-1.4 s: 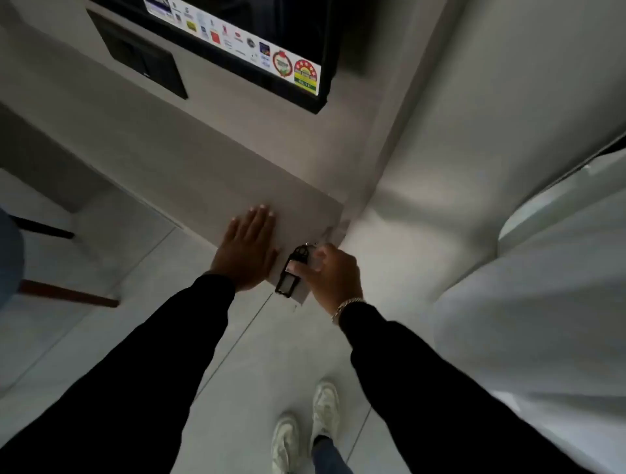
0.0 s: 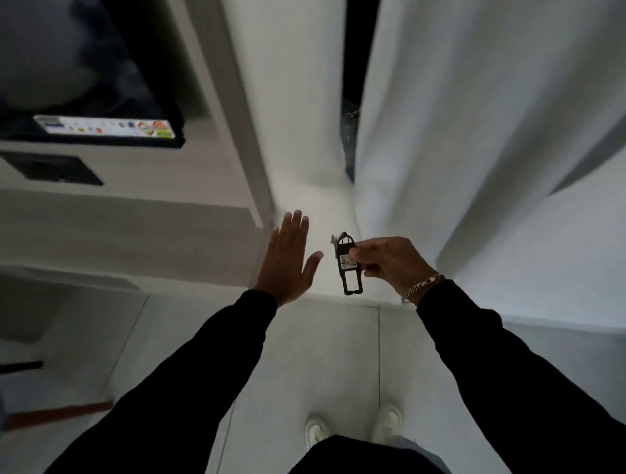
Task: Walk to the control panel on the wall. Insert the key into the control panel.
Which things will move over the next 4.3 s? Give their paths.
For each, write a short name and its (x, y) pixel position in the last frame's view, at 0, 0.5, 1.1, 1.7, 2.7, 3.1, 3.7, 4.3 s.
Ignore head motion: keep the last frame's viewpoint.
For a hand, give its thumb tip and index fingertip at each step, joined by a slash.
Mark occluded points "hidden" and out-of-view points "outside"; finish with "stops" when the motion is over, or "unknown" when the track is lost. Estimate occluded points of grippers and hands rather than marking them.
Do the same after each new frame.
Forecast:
key with black numbered tag: (347, 261) (618, 294) outside outside outside outside outside outside
left hand: (317, 254)/(303, 220) (561, 243)/(538, 192) outside outside outside outside outside outside
right hand: (351, 255)/(349, 253) outside/(614, 279) outside outside unknown

